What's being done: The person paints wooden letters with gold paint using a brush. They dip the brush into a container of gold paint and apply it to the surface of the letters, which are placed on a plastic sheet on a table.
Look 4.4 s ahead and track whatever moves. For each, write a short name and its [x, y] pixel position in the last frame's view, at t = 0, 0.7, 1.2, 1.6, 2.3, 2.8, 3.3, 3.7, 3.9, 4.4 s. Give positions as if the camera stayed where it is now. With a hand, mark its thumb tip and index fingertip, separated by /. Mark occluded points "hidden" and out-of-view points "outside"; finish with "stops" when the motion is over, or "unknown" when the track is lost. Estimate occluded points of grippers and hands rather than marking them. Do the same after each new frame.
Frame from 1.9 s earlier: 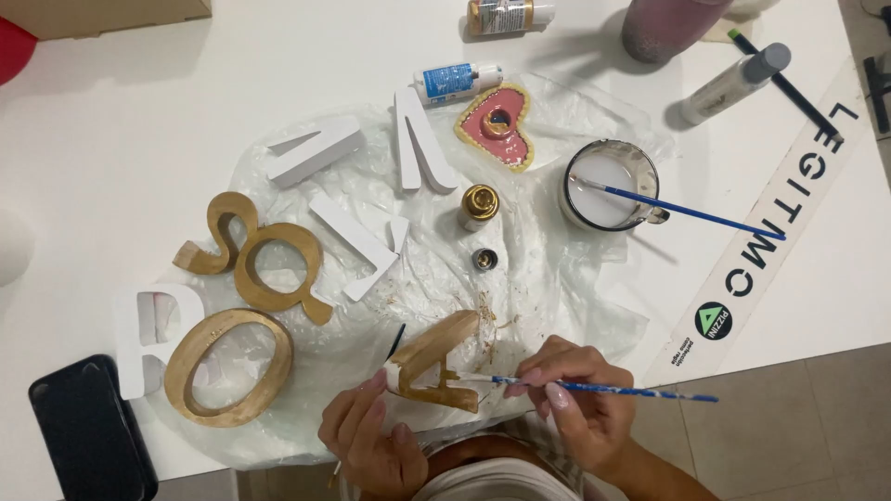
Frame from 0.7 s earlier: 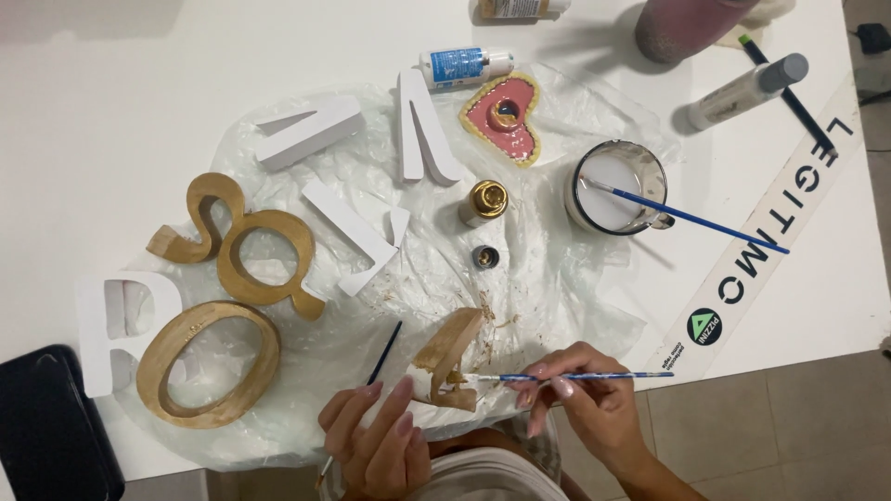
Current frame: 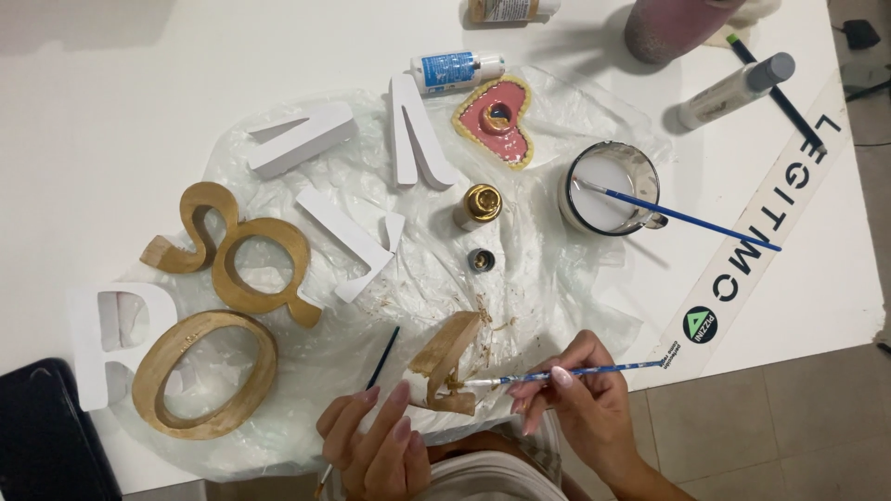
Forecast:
blue paintbrush with paint-flecked handle: [557, 374] [595, 389] [592, 446] [581, 442] [572, 442] [557, 423] [536, 425] [546, 432] [540, 434] [538, 449]
left hand: [409, 437]/[408, 424] [410, 439]/[413, 428] [425, 444]/[431, 432] [425, 443]/[430, 428] [425, 445]/[427, 432] stops
right hand: [556, 370]/[553, 378] [587, 382]/[585, 389] [551, 437]/[542, 420] [539, 425]/[519, 414] [525, 425]/[513, 414] [514, 415]/[497, 400] [519, 424]/[502, 408] [542, 428]/[521, 418] [523, 443]/[507, 411] [505, 440]/[515, 437]

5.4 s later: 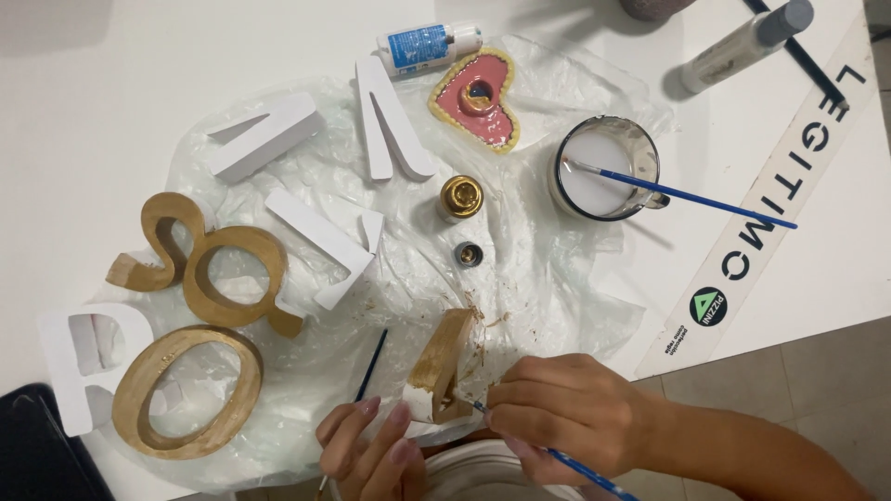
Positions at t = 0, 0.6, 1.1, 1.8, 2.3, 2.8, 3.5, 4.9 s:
blue paintbrush with paint-flecked handle: [550, 449] [543, 415] [519, 385] [499, 375] [508, 395] [526, 427] [544, 441] [579, 438]
gold-painted wooden letter A: [437, 367] [438, 374] [437, 383] [441, 387] [441, 383] [438, 371] [444, 369] [423, 367]
left hand: [407, 448]/[407, 444] [404, 450]/[395, 452] [405, 457]/[400, 435] [406, 459]/[410, 444] [407, 449]/[405, 434] [415, 447]/[400, 457] [414, 446]/[406, 452] [384, 446]/[353, 437]
right hand: [504, 436]/[493, 419] [501, 411]/[496, 401] [489, 389]/[482, 385] [496, 375]/[489, 384] [516, 409]/[534, 408] [516, 434]/[500, 418] [539, 472]/[510, 427] [538, 414]/[538, 407]

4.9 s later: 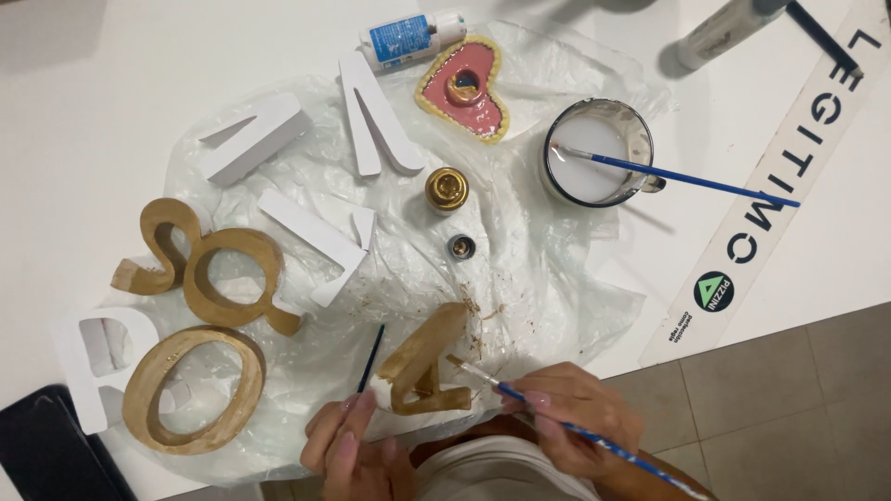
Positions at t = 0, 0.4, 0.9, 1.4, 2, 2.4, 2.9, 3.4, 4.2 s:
blue paintbrush with paint-flecked handle: [578, 430] [558, 450] [598, 438] [566, 428] [551, 435] [584, 440] [620, 424] [595, 437] [578, 483]
gold-painted wooden letter A: [422, 362] [420, 362] [419, 364] [408, 363] [409, 362] [410, 363] [414, 365] [428, 363] [451, 360]
left hand: [384, 441]/[352, 432] [381, 438]/[344, 436] [378, 440]/[337, 437] [363, 430]/[320, 427] [362, 429]/[321, 429] [365, 431]/[326, 429] [368, 429]/[326, 403] [382, 433]/[351, 427] [406, 425]/[388, 442]
right hand: [537, 406]/[536, 399] [527, 428]/[518, 431] [573, 424]/[559, 416] [543, 419]/[517, 418] [534, 429]/[501, 424] [561, 429]/[529, 427] [608, 412]/[583, 402] [557, 423]/[552, 418] [558, 442]/[552, 447]

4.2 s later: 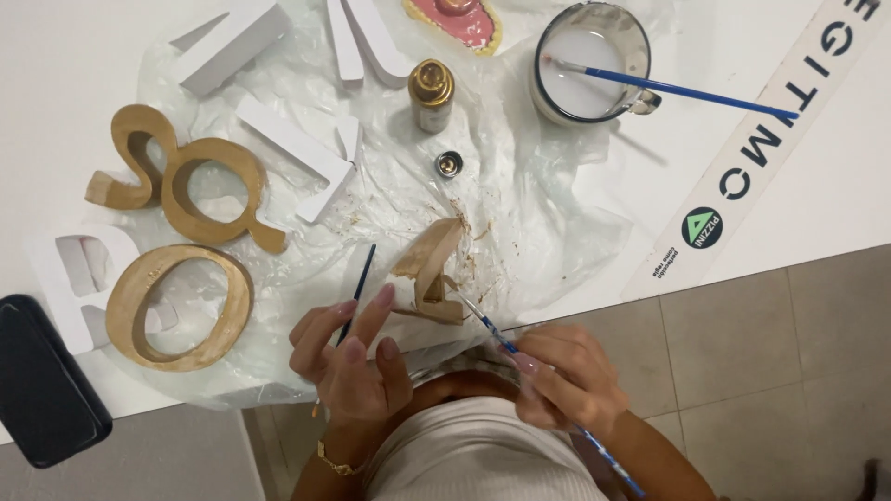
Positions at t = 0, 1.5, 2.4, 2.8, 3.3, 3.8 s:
blue paintbrush with paint-flecked handle: [550, 397] [630, 394] [516, 286] [511, 283] [479, 291] [412, 356]
gold-painted wooden letter A: [427, 271] [451, 288] [401, 289] [404, 291] [363, 269] [321, 301]
left hand: [381, 337]/[358, 340] [414, 303]/[471, 313] [327, 328]/[252, 270] [307, 323]/[214, 279] [245, 337]/[161, 298] [170, 388]/[134, 368]
right hand: [533, 361]/[526, 362] [620, 384]/[625, 380] [490, 288]/[479, 288] [497, 277]/[480, 279] [453, 290]/[441, 289] [374, 348]/[356, 339]

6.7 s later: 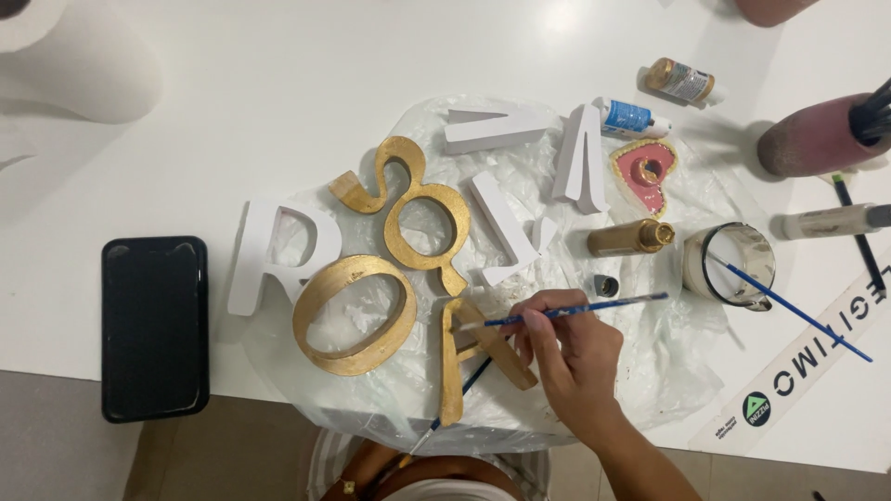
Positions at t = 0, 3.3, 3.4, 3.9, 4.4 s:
blue paintbrush with paint-flecked handle: [560, 312] [755, 444] [728, 427] [728, 421] [692, 411]
white wooden letter V: [496, 128] [720, 412] [667, 400] [586, 383] [616, 398]
right hand: [537, 314]/[524, 325] [684, 442]/[736, 445] [640, 424]/[710, 437] [672, 431]/[694, 435] [635, 402]/[679, 434]

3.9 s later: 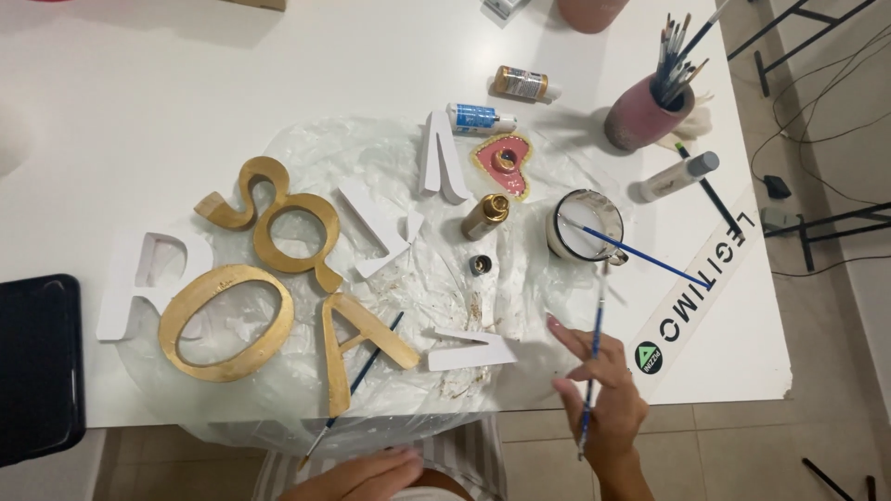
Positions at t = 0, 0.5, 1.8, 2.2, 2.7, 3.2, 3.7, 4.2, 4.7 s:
blue paintbrush with paint-flecked handle: [593, 359] [569, 359] [601, 214] [605, 214] [613, 368] [577, 377] [579, 416] [557, 447] [569, 444]
white wooden letter V: [469, 351] [491, 357] [511, 360] stops
left hand: outside/[416, 457] [481, 392]/[467, 347] [491, 236]/[494, 196] [495, 237]/[489, 196] [488, 392]/[476, 341] [477, 392]/[476, 357] [482, 391]/[477, 365] stops
right hand: [547, 379]/[569, 379] [523, 363]/[557, 382] [574, 206]/[568, 206] [585, 209]/[577, 208] [621, 363]/[605, 367] [586, 374]/[565, 377] [577, 416]/[572, 407] [548, 440]/[550, 431] [558, 436]/[557, 427]

